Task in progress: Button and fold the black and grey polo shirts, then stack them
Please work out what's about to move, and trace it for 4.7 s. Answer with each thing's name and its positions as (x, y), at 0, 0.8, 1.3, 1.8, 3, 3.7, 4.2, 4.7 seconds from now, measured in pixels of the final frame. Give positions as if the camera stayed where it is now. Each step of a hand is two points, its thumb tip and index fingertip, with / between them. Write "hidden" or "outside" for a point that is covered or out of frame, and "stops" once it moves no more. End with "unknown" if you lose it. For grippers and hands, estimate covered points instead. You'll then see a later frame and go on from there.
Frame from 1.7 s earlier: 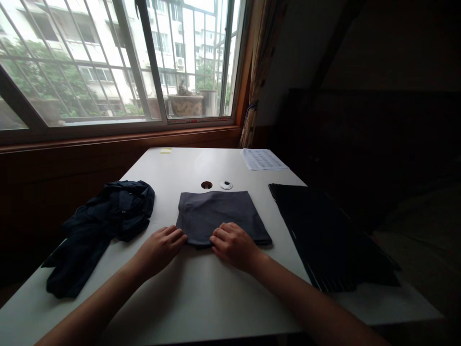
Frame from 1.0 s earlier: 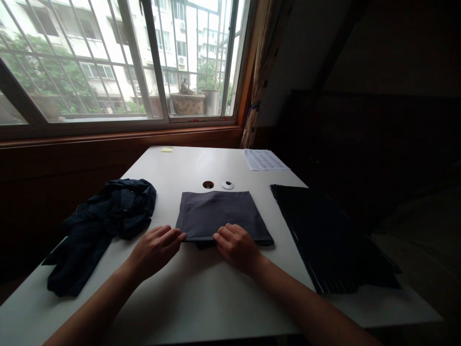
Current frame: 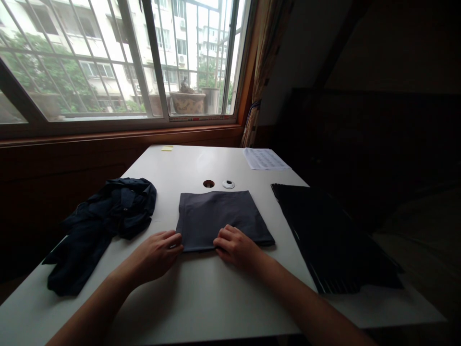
folded grey polo shirt: (223, 218) (223, 217) (222, 219) (221, 218) (221, 219) (221, 223) (217, 232) (214, 234)
left hand: (176, 252)/(181, 254) (198, 268)/(210, 254) (197, 262)/(208, 257) (198, 259)/(202, 260) (190, 257)/(199, 252) (190, 262)/(193, 266) (182, 243)/(190, 244) (184, 240)/(192, 226)
right hand: (218, 250)/(216, 248) (223, 255)/(218, 254) (234, 244)/(238, 249) (257, 240)/(267, 249) (266, 240)/(271, 240) (261, 231)/(278, 238) (259, 234)/(271, 236) (238, 240)/(242, 241)

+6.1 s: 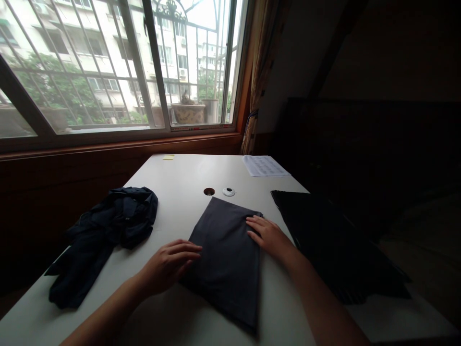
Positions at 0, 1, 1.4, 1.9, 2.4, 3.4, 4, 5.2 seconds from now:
folded grey polo shirt: (225, 254) (229, 255) (228, 257) (228, 263) (229, 264) (228, 261) (230, 251) (344, 217)
left hand: (190, 263)/(203, 259) (226, 253)/(227, 228) (226, 258)/(225, 232) (232, 250)/(233, 234) (221, 221)/(218, 207) (209, 209)/(205, 207) (209, 210)/(204, 197) (307, 183)/(283, 174)
right hand: (250, 232)/(244, 223) (236, 228)/(235, 213) (245, 225)/(248, 212) (246, 227)/(245, 213) (251, 225)/(252, 212) (253, 216)/(255, 213) (255, 219)/(257, 210) (358, 175)/(362, 165)

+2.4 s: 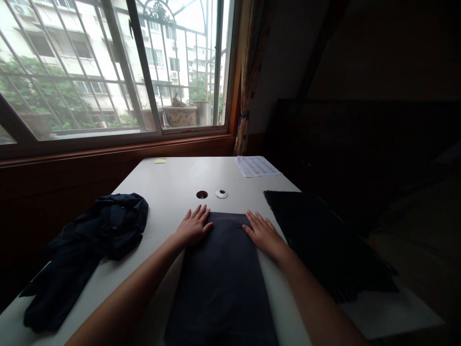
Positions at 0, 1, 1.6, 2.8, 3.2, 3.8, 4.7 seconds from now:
folded grey polo shirt: (223, 269) (222, 265) (222, 254) (334, 213) (321, 219) (329, 217) (328, 229)
left hand: (213, 225)/(211, 210) (201, 213)/(197, 212) (200, 214)/(196, 201) (297, 183)/(274, 175) (290, 214)/(272, 206) (316, 235)/(320, 235) (316, 257)/(322, 263)
right hand: (244, 228)/(245, 214) (246, 218)/(248, 215) (248, 221)/(250, 211) (344, 173)/(348, 164) (332, 211)/(332, 207) (369, 225)/(366, 218) (381, 242)/(376, 234)

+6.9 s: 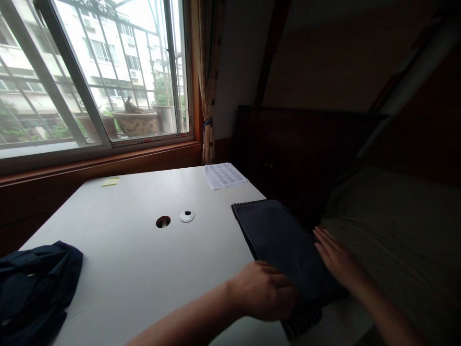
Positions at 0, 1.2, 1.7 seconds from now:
left hand: (296, 305)/(299, 297) (325, 330)/(319, 284) (288, 249)/(286, 236)
right hand: (316, 246)/(311, 230) (279, 225)/(272, 213) (269, 213)/(267, 204)

